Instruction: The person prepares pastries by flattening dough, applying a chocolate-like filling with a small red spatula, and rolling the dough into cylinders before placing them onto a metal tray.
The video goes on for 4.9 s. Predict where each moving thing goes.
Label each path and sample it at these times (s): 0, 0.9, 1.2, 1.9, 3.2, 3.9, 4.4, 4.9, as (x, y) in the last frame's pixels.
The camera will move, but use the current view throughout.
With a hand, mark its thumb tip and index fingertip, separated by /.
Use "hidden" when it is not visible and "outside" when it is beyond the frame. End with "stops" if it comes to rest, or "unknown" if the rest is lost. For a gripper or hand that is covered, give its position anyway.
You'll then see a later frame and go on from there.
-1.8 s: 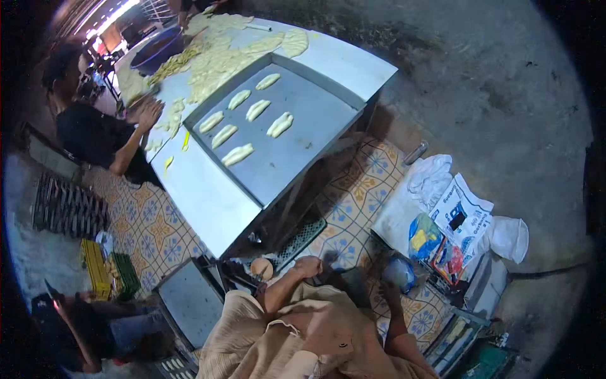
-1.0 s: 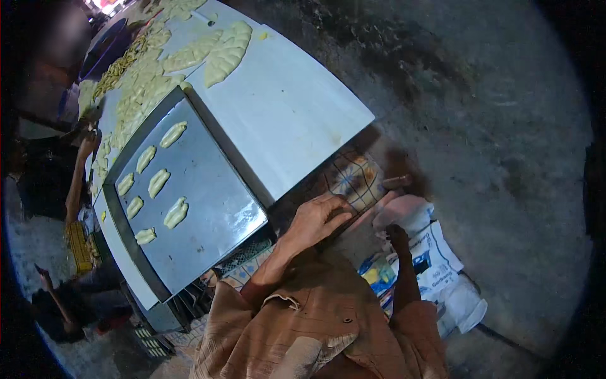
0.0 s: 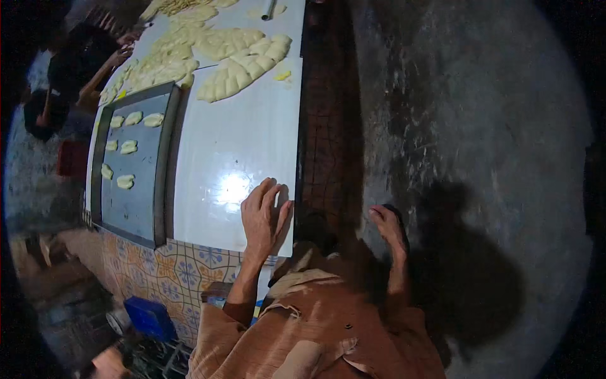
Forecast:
left hand: (290, 201)/(280, 185) (285, 193)/(256, 180) (278, 193)/(249, 186) (253, 201)/(228, 204) (254, 182)/(231, 191) (259, 185)/(236, 191) (246, 197)/(223, 200) (240, 137)/(226, 141)
right hand: (371, 209)/(372, 206) (301, 101)/(299, 77) (313, 63)/(313, 52) (305, 43)/(297, 29) (312, 33)/(305, 25) (316, 34)/(309, 25) (305, 24)/(300, 17) (281, 12)/(266, 10)

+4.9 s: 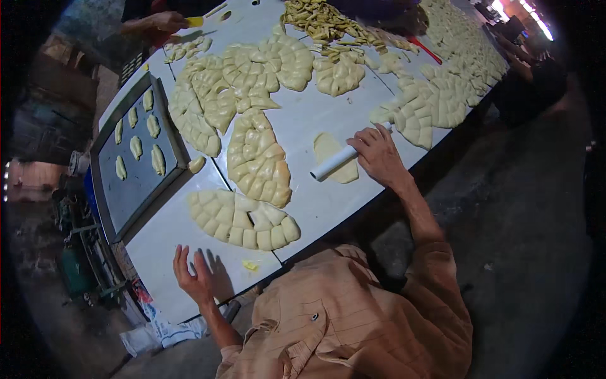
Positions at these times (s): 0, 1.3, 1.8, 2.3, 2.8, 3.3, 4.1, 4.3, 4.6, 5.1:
white pipe rolling pin: (348, 153) (363, 121) stops
strip of dough portions: (384, 114) (384, 114) (384, 114) (384, 114) (384, 114) (384, 114) (394, 93) (383, 88) (389, 88) (384, 88)
left hand: (196, 254)/(185, 246) (336, 168)/(312, 141) (340, 166)/(302, 144) unknown
right hand: (362, 153)/(350, 137) (327, 171)/(317, 136) (334, 167)/(324, 134) (363, 206)/(346, 171) (360, 200)/(344, 169) (408, 104)/(405, 102) (398, 82)/(395, 78) (390, 81)/(385, 73) (391, 89)/(387, 75) (387, 101)/(382, 85)

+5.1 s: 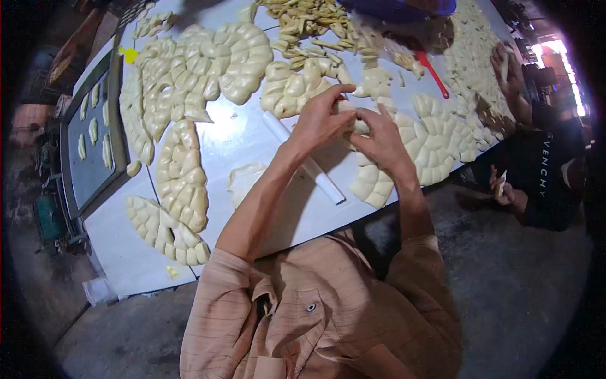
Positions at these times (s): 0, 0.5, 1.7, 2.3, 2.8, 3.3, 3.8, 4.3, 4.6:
white pipe rolling pin: (305, 159) (305, 159) (305, 159) (346, 122) (370, 119) stops
strip of dough portions: (351, 117) (392, 99) (366, 80) hidden hidden hidden hidden hidden hidden
small dough piece: hidden hidden hidden hidden (177, 142) (184, 133) (200, 130) (305, 134) (318, 129)
left hand: (352, 113)/(351, 89) (387, 94)/(381, 72) (283, 151)/(276, 130) (254, 207)/(246, 187) (192, 230)/(184, 218) (194, 140)/(188, 122) (204, 137)/(201, 121) (220, 155)/(215, 135) (251, 191)/(246, 166)
right hand: (352, 133)/(353, 110) (397, 104)/(398, 90) (348, 83)/(358, 66) (351, 135)/(355, 116) (276, 123)/(280, 107) (202, 132)/(213, 127) (211, 127)/(213, 116) (311, 123)/(313, 112) (322, 127)/(323, 111)

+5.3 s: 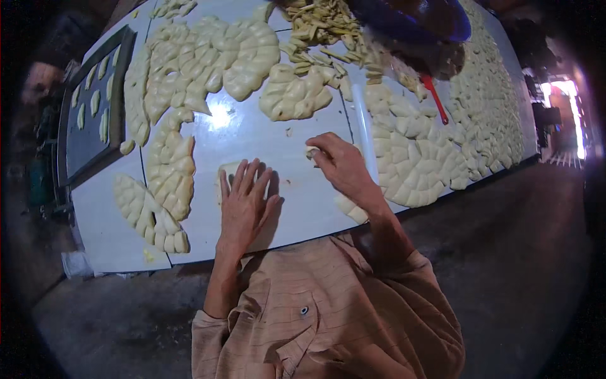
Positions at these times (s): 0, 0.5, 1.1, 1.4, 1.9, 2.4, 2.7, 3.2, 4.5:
small red spatula: (434, 96) (428, 86) (458, 69) (410, 14) (397, 21) (392, 20) (400, 21) (403, 22) (264, 199)
left hand: (274, 195)/(267, 168) (249, 212)/(222, 183) (232, 221)/(208, 204) (227, 221)/(204, 207) stops
right hand: (313, 153)/(310, 145) (428, 99)/(429, 95) (460, 81)/(462, 75) (423, 18)/(422, 14) (408, 20)/(407, 24) (401, 21)/(401, 20) (411, 20)/(410, 24) (412, 20)/(413, 26) (280, 202)/(289, 196)

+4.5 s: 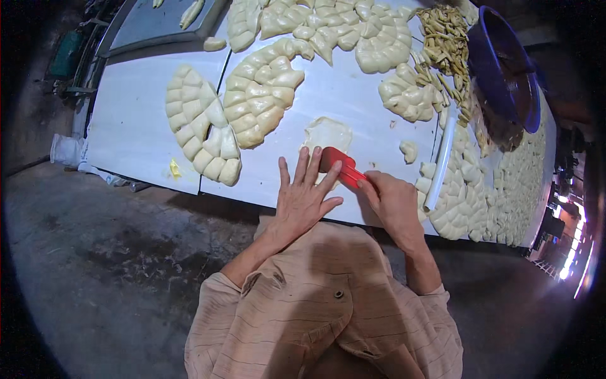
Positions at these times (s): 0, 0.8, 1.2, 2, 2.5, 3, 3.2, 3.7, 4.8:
small red spatula: (346, 170) (355, 168) (374, 159) (478, 132) hidden hidden hidden (480, 143) (480, 143)
banana slice: hidden hidden hidden hidden hidden hidden (456, 99) (444, 111) (325, 167)
right hand: (362, 180)/(367, 178) (371, 180)/(374, 173) (386, 172)/(387, 167) (483, 141)/(492, 136) (460, 100)/(468, 93) (473, 99)/(475, 97) (460, 95)/(463, 98) (445, 119)/(447, 110) (349, 175)/(350, 168)

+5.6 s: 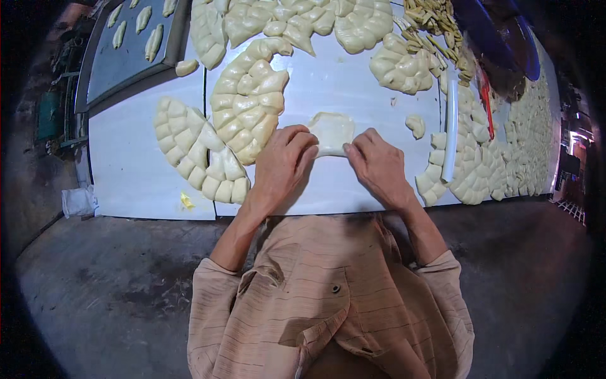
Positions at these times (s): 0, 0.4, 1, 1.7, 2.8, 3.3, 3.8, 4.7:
flattened dough sheet: (331, 138) (333, 138) (333, 133) (336, 118) (331, 72) stops
small dough piece: (415, 125) (415, 125) (415, 125) (415, 125) hidden (378, 147) (345, 154) (343, 160)
left hand: (316, 152)/(312, 143) (319, 153)/(321, 143) (309, 143)/(315, 130) (312, 129)/(319, 113) (314, 90)/(314, 68) (350, 140)/(344, 116) (331, 175)/(330, 159) (348, 195)/(331, 153)
right hand: (348, 148)/(353, 145) (346, 156)/(350, 146) (351, 146)/(351, 131) (355, 123)/(354, 104) (372, 82)/(368, 66) (373, 140)/(372, 131) (344, 151)/(345, 136) (340, 196)/(353, 150)

